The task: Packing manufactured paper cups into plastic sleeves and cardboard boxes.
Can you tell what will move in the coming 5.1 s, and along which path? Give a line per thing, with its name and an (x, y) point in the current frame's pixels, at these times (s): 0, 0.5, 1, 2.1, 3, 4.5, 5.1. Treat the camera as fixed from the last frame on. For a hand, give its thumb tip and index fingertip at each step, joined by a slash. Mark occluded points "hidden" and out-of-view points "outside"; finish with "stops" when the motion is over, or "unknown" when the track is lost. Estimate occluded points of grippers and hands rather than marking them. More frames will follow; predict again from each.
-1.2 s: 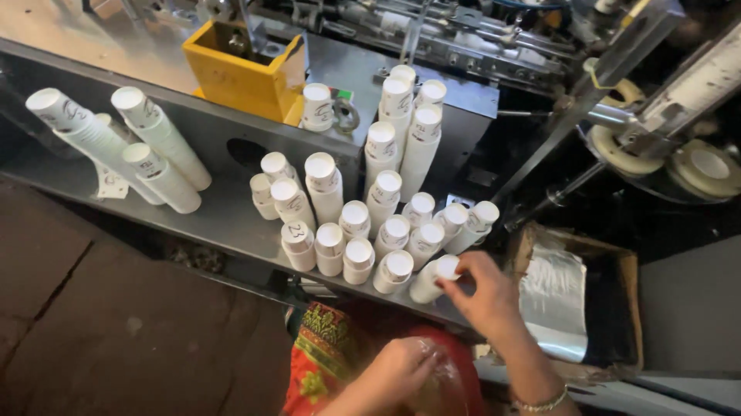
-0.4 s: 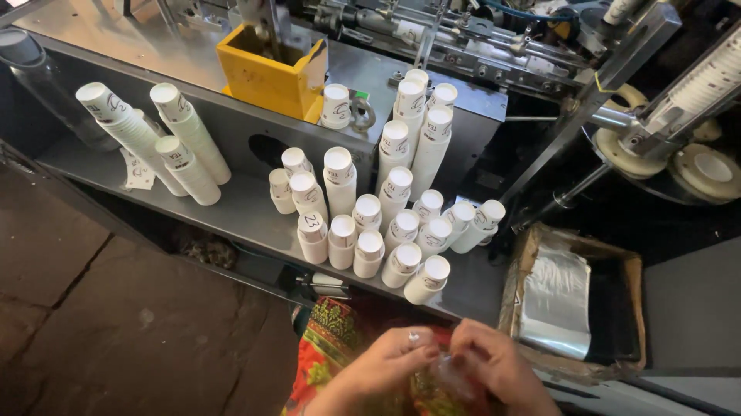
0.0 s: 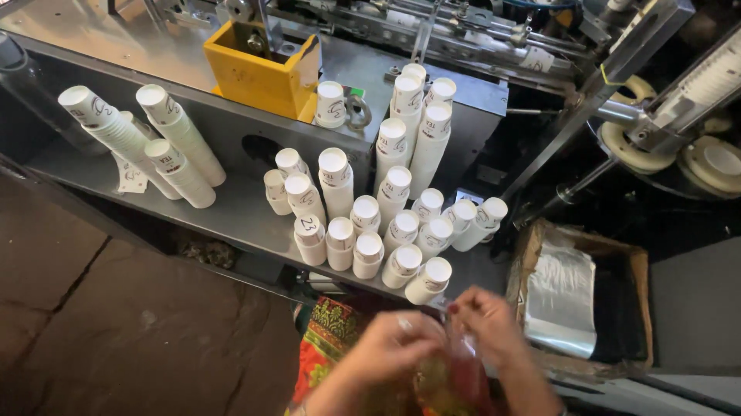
stack of white paper cups: (428, 282) (430, 322) (441, 381) hidden hidden hidden hidden
clear plastic sleeve: (452, 364) (427, 336) (444, 373) hidden hidden hidden hidden
stack of white paper cups: (433, 238) (433, 238) (433, 238) (433, 238) (433, 242) (425, 282) (425, 282)
clear plastic sleeve: hidden hidden hidden (568, 281) (438, 372) (442, 384) (431, 339)
left hand: (435, 349)/(437, 346) (403, 316)/(406, 313) (443, 349)/(453, 345) (438, 331)/(436, 332) (439, 339)/(428, 343) (436, 355)/(436, 352) (404, 307)/(408, 301)
right hand: (452, 314)/(454, 315) (438, 305)/(442, 287) (463, 328)/(461, 323) (547, 294)/(551, 291) (446, 251)/(457, 238) (465, 367)/(463, 374) (466, 280)/(467, 275)

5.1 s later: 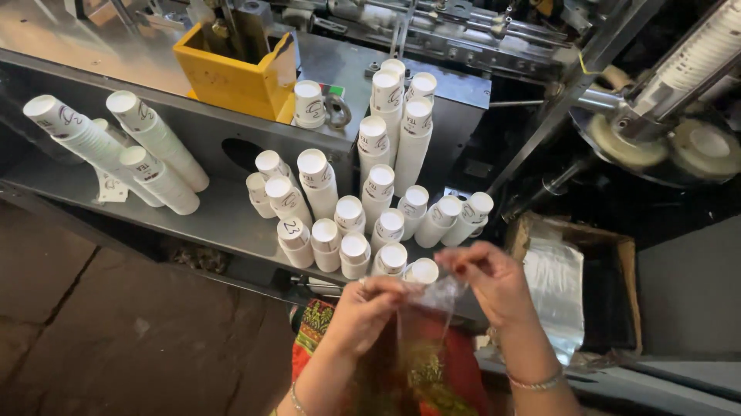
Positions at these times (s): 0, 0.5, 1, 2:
stack of white paper cups: (419, 276) (417, 350) (443, 373) hidden
clear plastic sleeve: (424, 329) (415, 359) (448, 361) hidden
left hand: (396, 298)/(400, 293) (397, 314)/(401, 307) (452, 368)/(455, 334) (453, 335)/(455, 330)
right hand: (459, 269)/(459, 264) (422, 299)/(421, 296) (471, 295)/(473, 291) (530, 263)/(538, 251)

